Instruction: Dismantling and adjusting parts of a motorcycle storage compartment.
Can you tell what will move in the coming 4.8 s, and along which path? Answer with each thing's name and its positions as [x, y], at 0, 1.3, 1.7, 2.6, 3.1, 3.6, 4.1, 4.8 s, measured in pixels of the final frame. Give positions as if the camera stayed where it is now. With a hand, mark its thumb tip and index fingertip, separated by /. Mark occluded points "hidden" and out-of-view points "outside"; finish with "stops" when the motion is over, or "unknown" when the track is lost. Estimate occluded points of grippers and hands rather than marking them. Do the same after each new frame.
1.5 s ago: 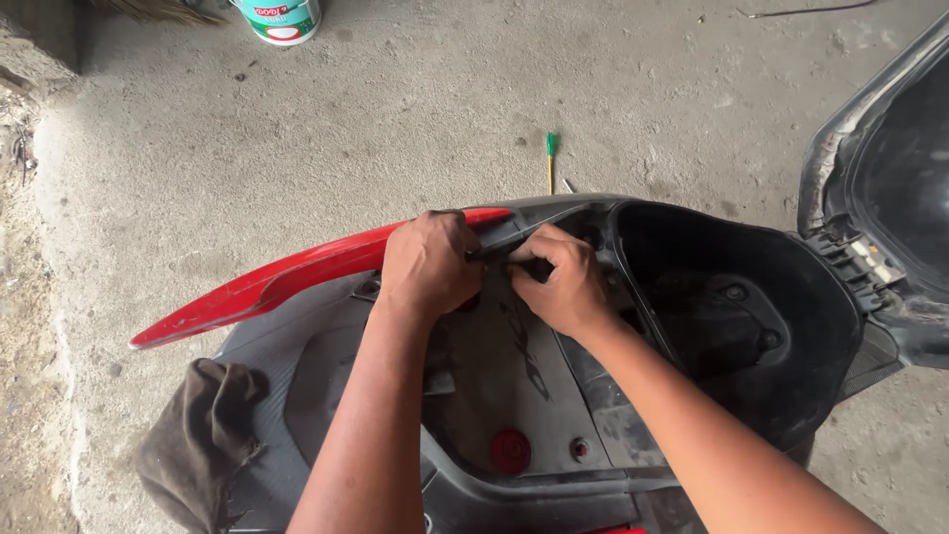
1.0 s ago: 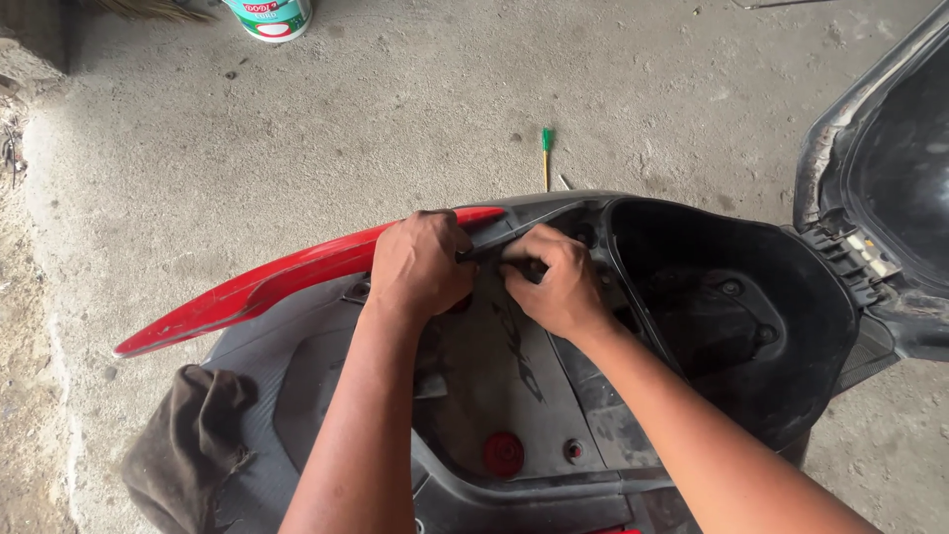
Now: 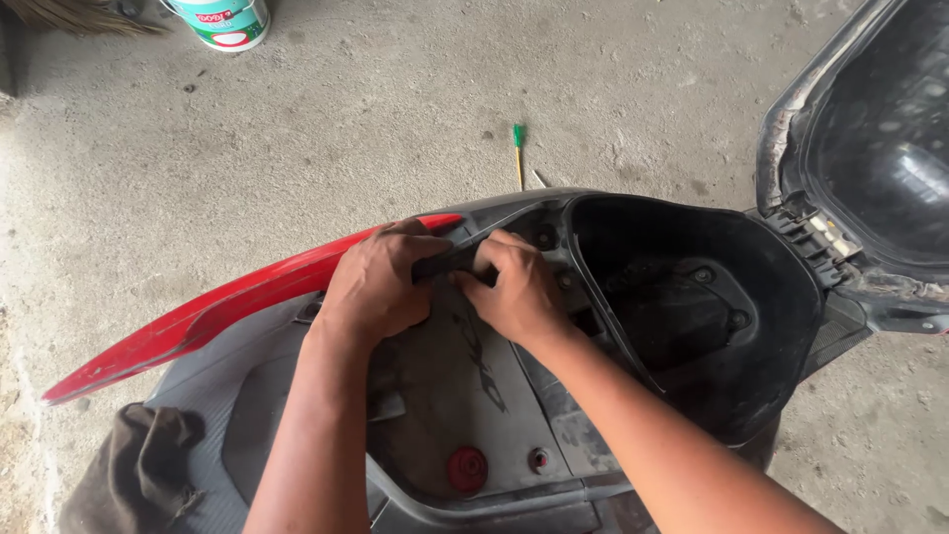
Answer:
small metal bolt: [452, 277] [459, 283] [472, 277] stops
small metal bolt: hidden hidden hidden hidden hidden hidden [618, 385] [529, 467]
left hand: [427, 284]/[447, 246] [428, 285]/[450, 252] [434, 291]/[446, 256] [368, 307]/[348, 311] [326, 314]/[312, 298] [420, 298]/[390, 266] [439, 279]/[406, 261] [447, 296]/[418, 237]
right hand: [459, 278]/[476, 273] [462, 281]/[474, 273] [508, 282]/[510, 271] [684, 283]/[686, 281] [672, 284]/[672, 280] [623, 290]/[624, 285] [631, 384]/[618, 373] [548, 477]/[537, 462]

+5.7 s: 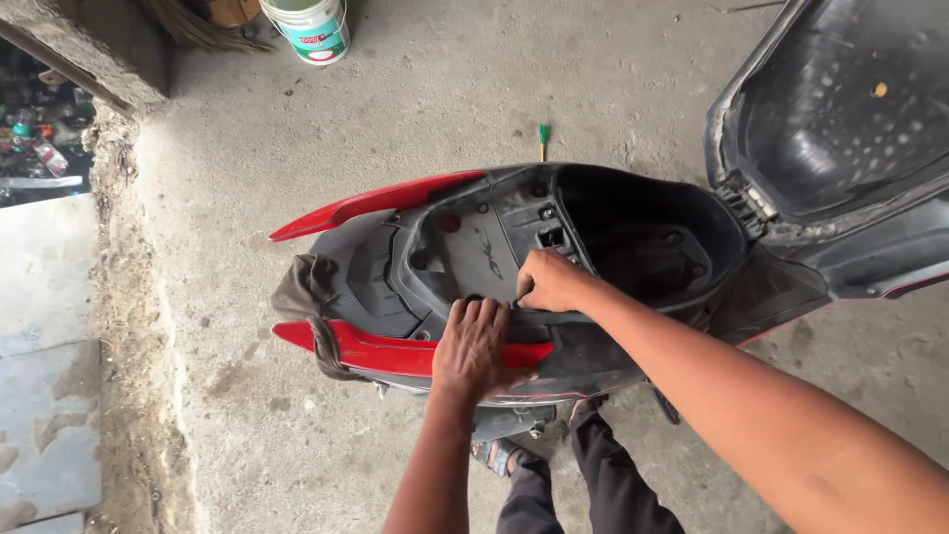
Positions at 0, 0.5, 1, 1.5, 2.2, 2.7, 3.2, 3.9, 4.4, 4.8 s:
left hand: [535, 382]/[501, 303] [539, 378]/[501, 305] [537, 379]/[500, 309] [511, 329]/[504, 327] [507, 325]/[498, 326] stops

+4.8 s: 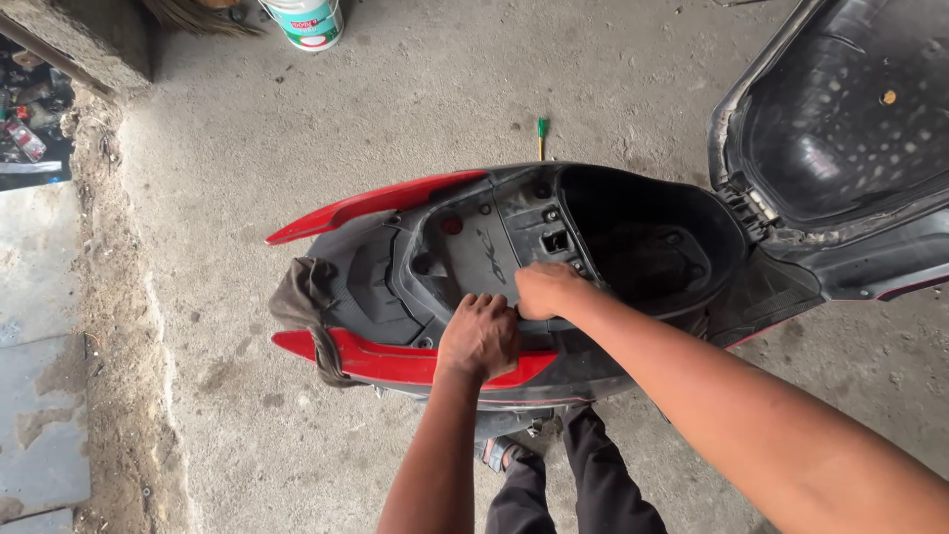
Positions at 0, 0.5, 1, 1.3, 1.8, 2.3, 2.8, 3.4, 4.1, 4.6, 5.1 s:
left hand: [512, 332]/[502, 329] [510, 332]/[503, 326] [531, 324]/[520, 323] [531, 333]/[520, 332] [516, 315]/[502, 313] [513, 313]/[503, 317] [515, 316]/[506, 322] [511, 311]/[502, 317] stops
right hand: [523, 305]/[534, 296] [521, 304]/[540, 303] [571, 273]/[583, 276] [556, 269]/[569, 274] [518, 300]/[537, 295] [514, 310]/[520, 295] [525, 312]/[528, 307] [528, 307]/[514, 304] [514, 308]/[524, 301] [518, 318]/[517, 303] [511, 307]/[524, 305]

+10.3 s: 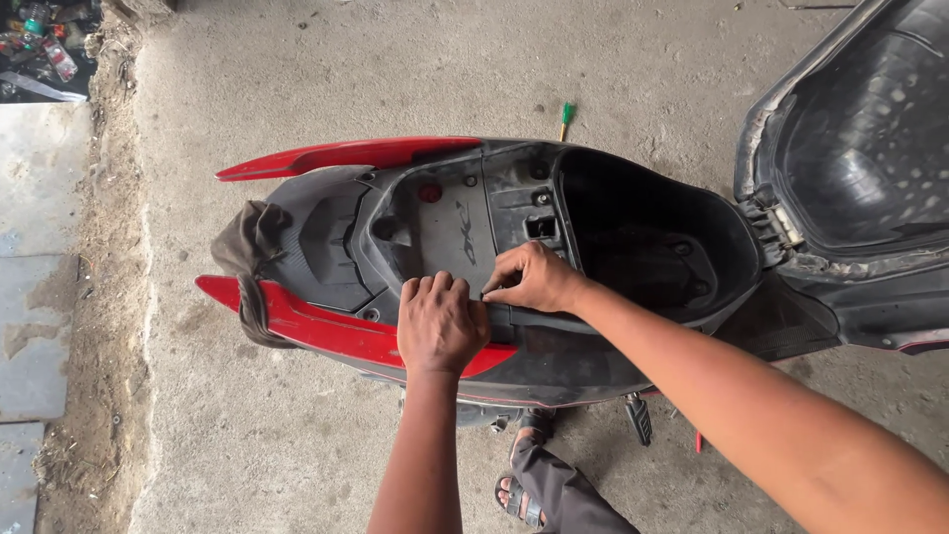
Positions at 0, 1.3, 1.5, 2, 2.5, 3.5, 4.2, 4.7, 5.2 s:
small metal bolt: [483, 297] [506, 294] stops
small metal screw: hidden hidden hidden hidden hidden hidden [631, 251] [522, 247] [643, 260]
left hand: [473, 300]/[462, 307] [482, 302]/[471, 307] [481, 285]/[470, 292] [563, 207]/[549, 229] [568, 204]/[562, 224] [576, 213]/[570, 231] [547, 255]/[546, 250] [353, 263]/[349, 268] [542, 244]/[536, 243]
right hand: [489, 300]/[491, 293] [634, 323]/[628, 301] [641, 299]/[635, 298] [636, 259]/[638, 251] [604, 245]/[607, 235] [612, 256]/[606, 249] [637, 244]/[637, 238] [526, 245]/[520, 237] [672, 231]/[638, 240]

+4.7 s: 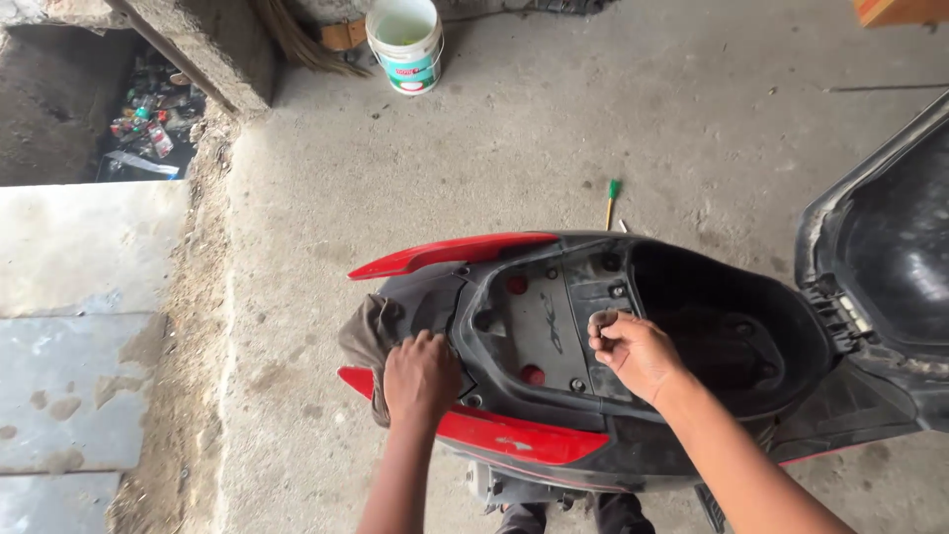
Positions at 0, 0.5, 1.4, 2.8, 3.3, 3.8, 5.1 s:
small metal screw: [602, 332] [718, 341] hidden [710, 315] [628, 313] hidden hidden
left hand: [448, 350]/[442, 353] [623, 331]/[616, 330] [706, 329]/[697, 334] [721, 305]/[704, 328] [582, 295]/[575, 318] [474, 346]/[455, 342] [454, 341]/[454, 345]
right hand: [606, 331]/[599, 323] [745, 314]/[710, 320] [731, 318]/[724, 309] [719, 317]/[716, 315] [634, 320]/[625, 316] [517, 387]/[509, 382] [515, 391]/[502, 384]

